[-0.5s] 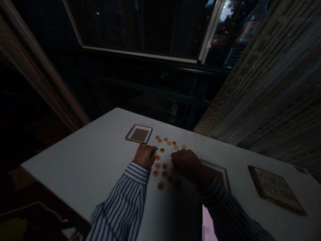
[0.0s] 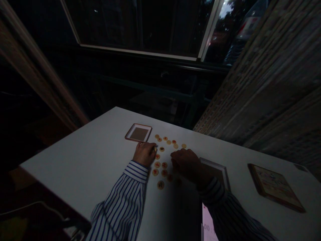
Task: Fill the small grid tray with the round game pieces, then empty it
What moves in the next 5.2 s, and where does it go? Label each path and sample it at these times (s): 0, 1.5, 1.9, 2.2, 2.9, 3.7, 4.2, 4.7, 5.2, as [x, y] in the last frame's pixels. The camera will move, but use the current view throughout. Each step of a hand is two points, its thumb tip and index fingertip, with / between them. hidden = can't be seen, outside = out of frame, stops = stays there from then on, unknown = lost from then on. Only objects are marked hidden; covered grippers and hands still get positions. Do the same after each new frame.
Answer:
round wooden game piece: [155, 149] [174, 149] [183, 150] [192, 153] [207, 156] [216, 156] stops
left hand: [154, 151]/[156, 146] [174, 153]/[175, 145] [183, 154]/[185, 146] [191, 157]/[193, 149] [207, 160]/[210, 151] [215, 159]/[219, 150] [216, 161]/[220, 153] [218, 158]/[216, 156] [217, 157]/[216, 156]
right hand: [175, 160]/[174, 160] [191, 161]/[188, 157] [199, 162]/[195, 156] [207, 163]/[203, 158] [220, 161]/[216, 161] [225, 160]/[222, 161] [224, 160]/[221, 159] [224, 161]/[219, 158] [223, 161]/[219, 159]

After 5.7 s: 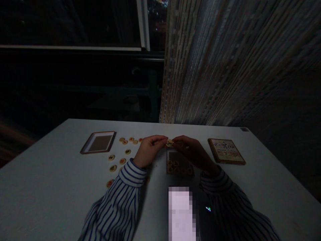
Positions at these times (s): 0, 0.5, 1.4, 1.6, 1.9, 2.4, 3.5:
right hand: [175, 145]/[172, 143] [174, 145]/[172, 141] [175, 145]/[172, 142] [174, 144]/[172, 141] [175, 144]/[173, 141] [175, 144]/[172, 142] [175, 152]/[171, 146]

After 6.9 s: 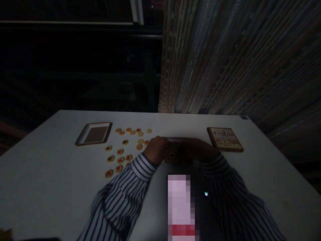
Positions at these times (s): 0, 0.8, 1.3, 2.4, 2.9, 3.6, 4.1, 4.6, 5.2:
round wooden game piece: hidden [152, 143] [152, 143] [152, 143] [152, 143] [152, 143] [152, 144] [154, 141] [159, 137]
left hand: [169, 147]/[171, 146] [173, 154]/[173, 158] [172, 152]/[176, 153] [145, 127]/[147, 124] [147, 134]/[149, 130] [149, 155]/[148, 149] [149, 153]/[149, 151] [155, 144]/[153, 143] [160, 140]/[161, 133]
right hand: [181, 152]/[181, 152] [183, 149]/[183, 150] [184, 148]/[184, 149] [181, 137]/[178, 136] [177, 137]/[174, 135] [172, 144]/[169, 141] [173, 144]/[169, 141] [173, 143]/[170, 140] [172, 139]/[170, 139]

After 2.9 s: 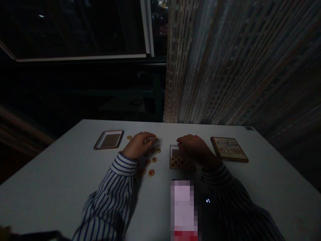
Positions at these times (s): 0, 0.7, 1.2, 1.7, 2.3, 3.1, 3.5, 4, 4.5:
round wooden game piece: [159, 150] [159, 150] [158, 150] [160, 148] [164, 143] [170, 143] [171, 144] [173, 144] [180, 141]
left hand: [154, 140]/[156, 137] [155, 161]/[154, 156] [155, 159]/[155, 157] [160, 151]/[159, 149] [165, 146]/[166, 141] [169, 147]/[170, 141] [171, 148]/[172, 143] [173, 148]/[173, 142] [179, 140]/[179, 139]
right hand: [180, 145]/[178, 142] [176, 150]/[174, 148] [176, 151]/[173, 148] [177, 150]/[175, 147] [176, 145]/[174, 145] [174, 144]/[172, 140] [173, 145]/[173, 143] [177, 144]/[174, 142] [184, 142]/[180, 139]

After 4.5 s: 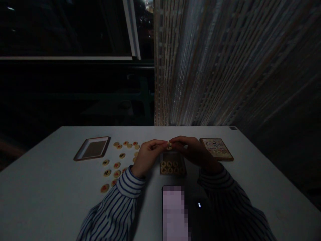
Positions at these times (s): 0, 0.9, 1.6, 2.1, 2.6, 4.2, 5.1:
round wooden game piece: [169, 145] [169, 146] [171, 148] [174, 149] hidden hidden hidden
left hand: [168, 145]/[168, 144] [166, 145]/[167, 144] [168, 147]/[169, 147] [161, 147]/[162, 145] [161, 151]/[161, 148] [161, 153]/[160, 150] [161, 153]/[159, 151]
right hand: [173, 146]/[169, 144] [171, 152]/[166, 144] [172, 152]/[169, 149] [177, 154]/[174, 150] [183, 159]/[180, 157] [183, 160]/[181, 159] [182, 160]/[181, 160]

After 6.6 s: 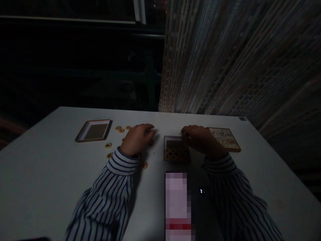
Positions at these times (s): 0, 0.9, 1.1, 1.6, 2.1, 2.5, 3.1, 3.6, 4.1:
round wooden game piece: hidden [152, 141] [152, 141] [152, 140] [156, 135] [162, 132] [169, 133] stops
left hand: [155, 131]/[154, 128] [151, 141]/[155, 135] [150, 142]/[154, 140] [153, 142]/[151, 143] [156, 136]/[157, 134] [163, 136]/[164, 131] [170, 137]/[171, 132] [172, 136]/[169, 132] [169, 132]/[170, 132]
right hand: [186, 136]/[184, 134] [176, 138]/[174, 133] [177, 138]/[173, 134] [177, 138]/[173, 134] [176, 139]/[172, 134] [175, 137]/[172, 134] stops

